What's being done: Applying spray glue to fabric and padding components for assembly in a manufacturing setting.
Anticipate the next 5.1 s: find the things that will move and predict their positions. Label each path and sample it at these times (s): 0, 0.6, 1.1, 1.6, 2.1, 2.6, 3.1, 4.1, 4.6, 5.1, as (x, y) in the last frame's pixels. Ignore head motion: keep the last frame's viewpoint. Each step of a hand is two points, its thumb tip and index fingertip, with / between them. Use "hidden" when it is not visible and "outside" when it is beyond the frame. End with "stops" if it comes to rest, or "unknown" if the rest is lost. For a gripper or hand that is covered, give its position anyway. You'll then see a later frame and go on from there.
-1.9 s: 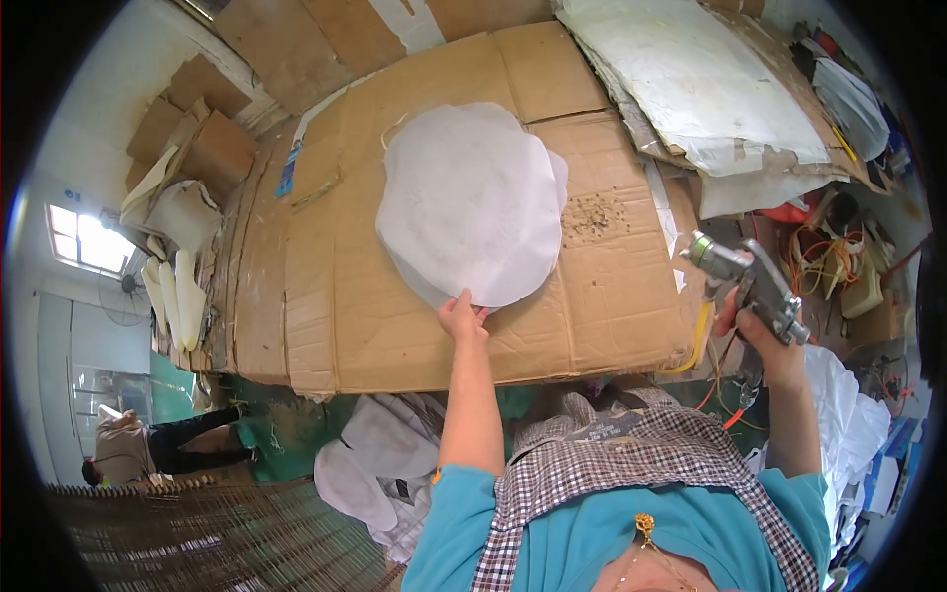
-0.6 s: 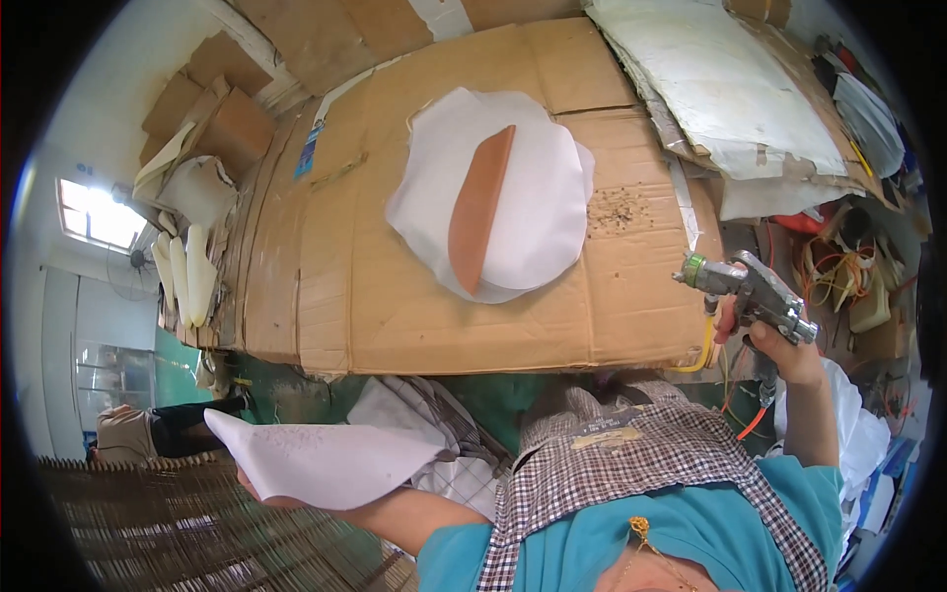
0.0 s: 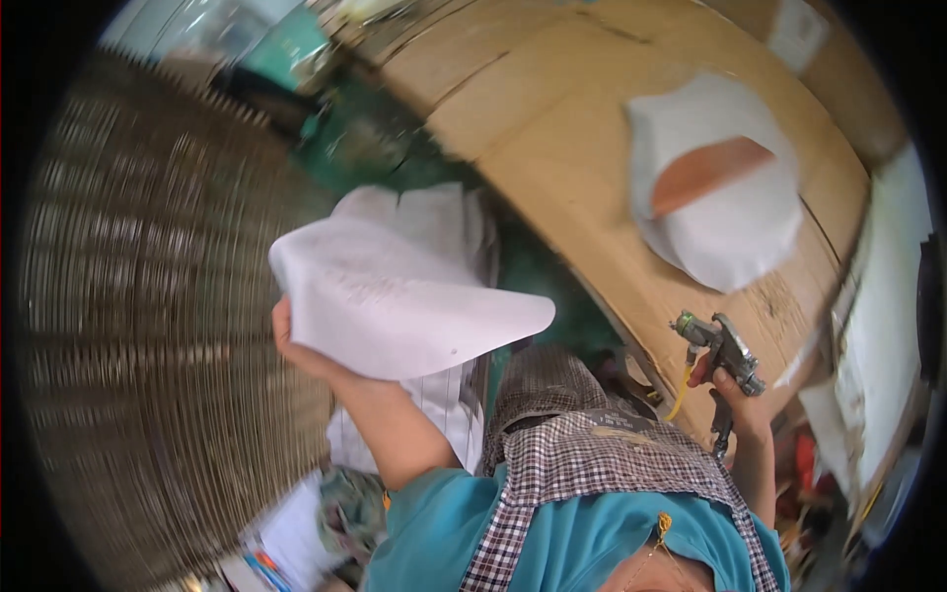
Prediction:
metal spray gun: (721, 348) (551, 340) (478, 374) (711, 359) (774, 322) stops
white-backed fabric piece: (388, 300) (387, 294) (385, 345) stops
white-backed brown fabric piece: (716, 184) (716, 184) (716, 184) (716, 184) (721, 173) (704, 169) stops
left hand: (285, 304)/(312, 264) (304, 294)/(311, 281) (316, 406)/(322, 405) (462, 301)/(461, 288) (688, 232)/(687, 202) (687, 239)/(684, 208) (697, 232)/(689, 205) (711, 224)/(708, 193) stops
right hand: (718, 373)/(715, 332) (536, 361)/(538, 353) (461, 394)/(468, 362) (696, 371)/(715, 343) (668, 173)/(673, 147) (707, 132)/(709, 108) (732, 122)/(732, 100) (730, 96)/(726, 83) (722, 111)/(712, 90) (726, 127)/(713, 107)

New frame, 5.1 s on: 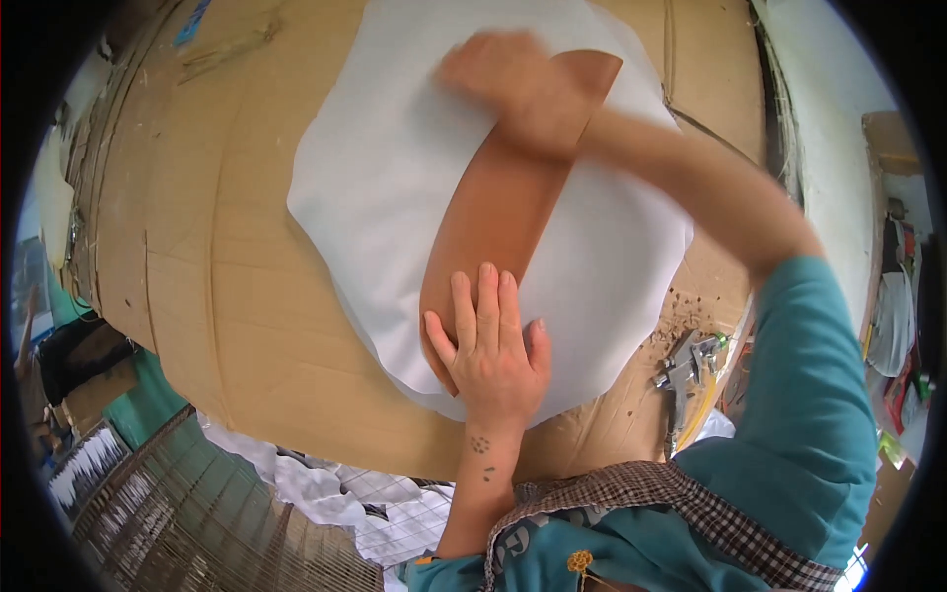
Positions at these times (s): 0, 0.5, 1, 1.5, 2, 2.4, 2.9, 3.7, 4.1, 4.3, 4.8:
metal spray gun: (682, 366) (682, 366) (682, 366) (682, 366) (682, 366) (682, 366) (689, 357) outside outside outside outside
white-backed brown fabric piece: (491, 200) (523, 182) (514, 196) (510, 199) (507, 190) (518, 190) stops
left hand: (538, 324)/(508, 277) (556, 283)/(522, 224) (522, 340)/(497, 280) (538, 318)/(517, 264) (521, 391)/(510, 394) (538, 315)/(523, 261) (530, 309)/(515, 256) unknown
right hand: (504, 92)/(463, 70) (557, 107)/(534, 78) (554, 116)/(525, 83) (549, 114)/(518, 79) (590, 221)/(595, 219) (662, 279)/(661, 272) (658, 399)/(684, 371) outside outside outside outside

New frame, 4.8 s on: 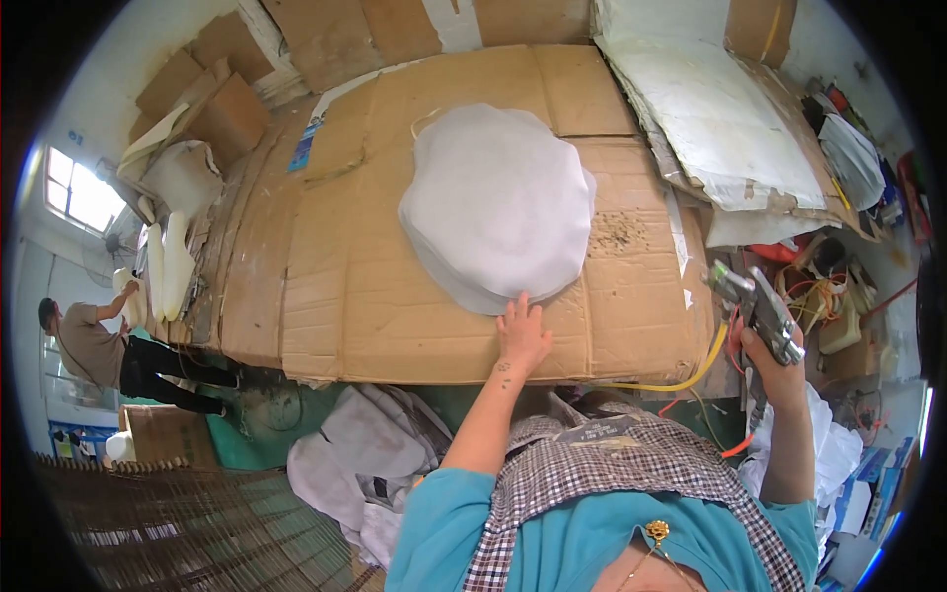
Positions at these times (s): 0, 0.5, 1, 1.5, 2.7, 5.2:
metal spray gun: (759, 308) (749, 307) (758, 309) (736, 313) (743, 312) (779, 354)
white-backed brown fabric piece: (497, 204) (497, 204) (495, 204) (497, 199) (331, 350) hidden
left hand: (547, 334)/(536, 307) (544, 322)/(532, 302) (498, 281)/(488, 291) (498, 274)/(498, 282) (234, 369)/(232, 320) unknown
right hand: (744, 333)/(744, 300) (736, 340)/(735, 299) (744, 339)/(748, 289) (725, 341)/(722, 285) (738, 339)/(731, 285) (768, 385)/(771, 338)

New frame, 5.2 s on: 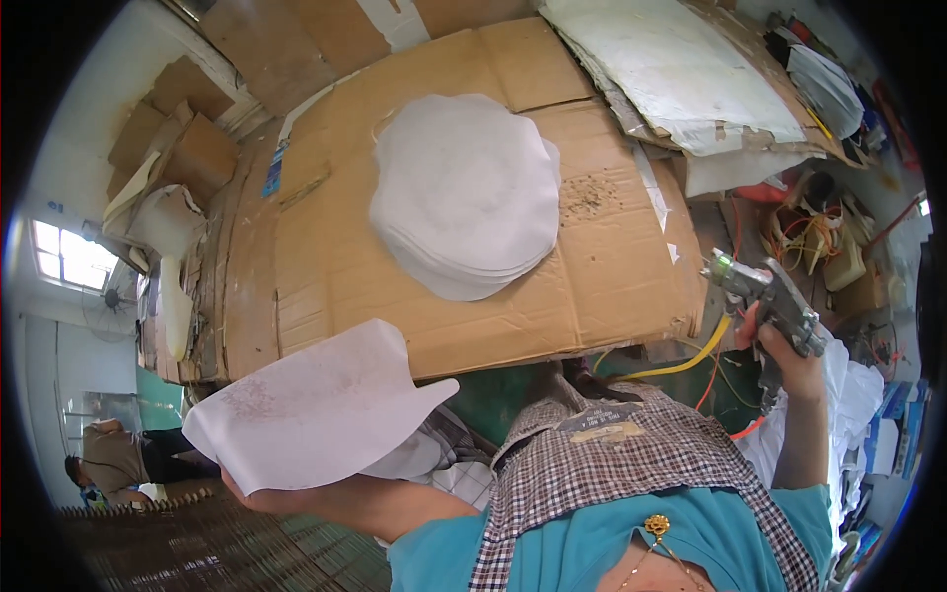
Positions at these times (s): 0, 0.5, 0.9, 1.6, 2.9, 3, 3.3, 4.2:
metal spray gun: (769, 296) (755, 275) (770, 258) (587, 213) (591, 232) stops
white-backed brown fabric piece: hidden (316, 416) (323, 445) (432, 515) outside stops
white-backed fabric piece: (466, 189) (466, 189) (466, 189) (466, 189) (466, 189) (466, 189) (466, 189) (487, 264)
right hand: (760, 332)/(758, 280) (745, 315)/(740, 273) (770, 295)/(756, 251) (568, 266)/(558, 237) (524, 556)/(515, 548) (522, 517)/(513, 511) (497, 337)/(491, 325) (517, 314)/(507, 312)

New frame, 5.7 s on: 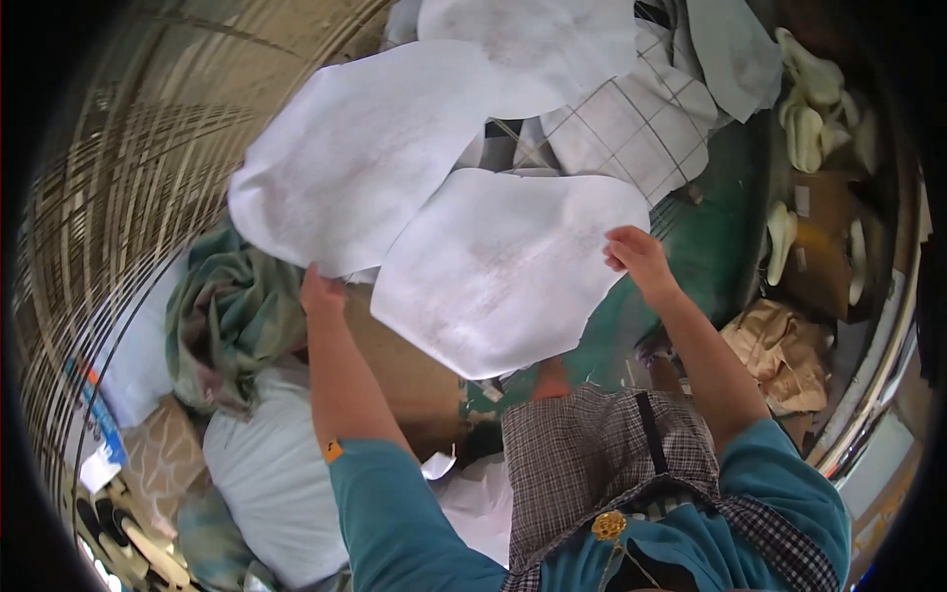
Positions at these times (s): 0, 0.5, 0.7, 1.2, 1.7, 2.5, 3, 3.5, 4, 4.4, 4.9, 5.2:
metal spray gun: (863, 425) (863, 425) (863, 425) (863, 425) (863, 425) (863, 425) (861, 477) hidden hidden hidden hidden hidden
white-backed fabric piece: (525, 44) (525, 44) (525, 44) (536, 14) (533, 25) (894, 170) stops
white-backed fabric piece: (503, 269) (501, 266) (532, 255) (532, 255) (532, 255) (532, 255) hidden hidden hidden hidden hidden hidden
left hand: (314, 264)/(317, 264) (306, 296)/(312, 294) (359, 313)/(362, 312) (419, 62)/(410, 63) (383, 25)/(345, 34) (715, 328)/(704, 295) (810, 304)/(803, 285) (809, 223)/(802, 216) (796, 217)/(787, 209) (842, 219)/(835, 211) (906, 276)/(904, 268) (900, 321)/(901, 313)
right hand: (613, 244)/(608, 238) (591, 233)/(585, 228) (626, 282)/(621, 276) (698, 395)/(696, 394) (691, 417)/(689, 414) (842, 444)/(856, 447) (850, 474)/(858, 468) unknown

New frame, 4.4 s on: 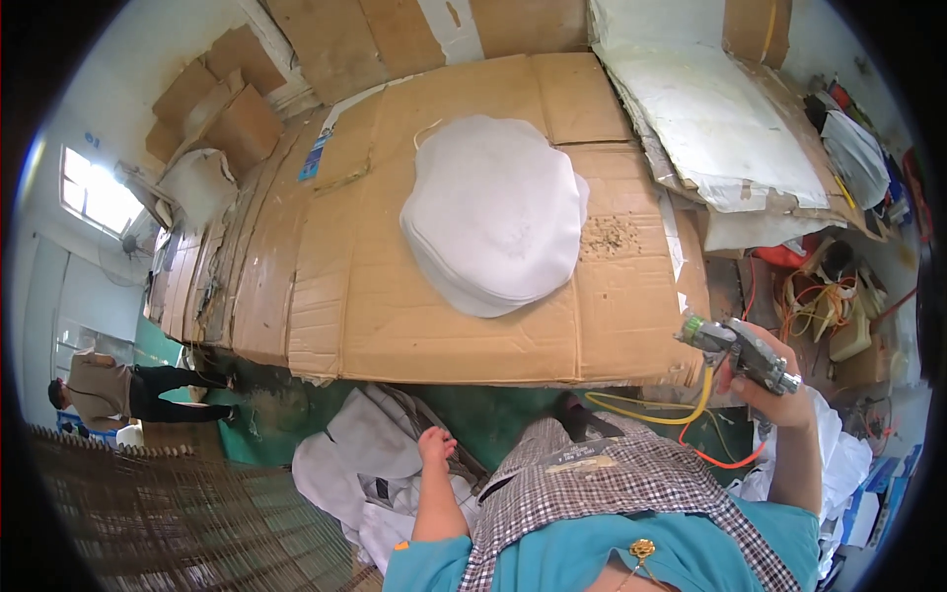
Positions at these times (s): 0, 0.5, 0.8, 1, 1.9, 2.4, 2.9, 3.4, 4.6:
metal spray gun: (743, 349) (740, 304) (744, 257) (762, 294) (753, 278) (764, 271) (754, 286) (767, 295) (783, 300)
white-backed fabric piece: (493, 212) (493, 212) (493, 212) (493, 212) (496, 208) (493, 208) (379, 308) (333, 396) (357, 390)
left hand: (440, 432)/(439, 428) (429, 356)/(425, 352) (471, 315)/(465, 309) (466, 313)/(461, 306) (480, 284)/(477, 290) (502, 280)/(496, 279) (291, 321)/(278, 298) (221, 433)/(206, 406) (243, 419)/(237, 378)
right hand: (734, 385)/(732, 322) (735, 343)/(726, 284) (731, 291)/(731, 243) (753, 326)/(751, 276) (752, 317)/(745, 265) (763, 308)/(755, 268) (757, 317)/(741, 273) (765, 330)/(757, 281) (778, 336)/(775, 285)

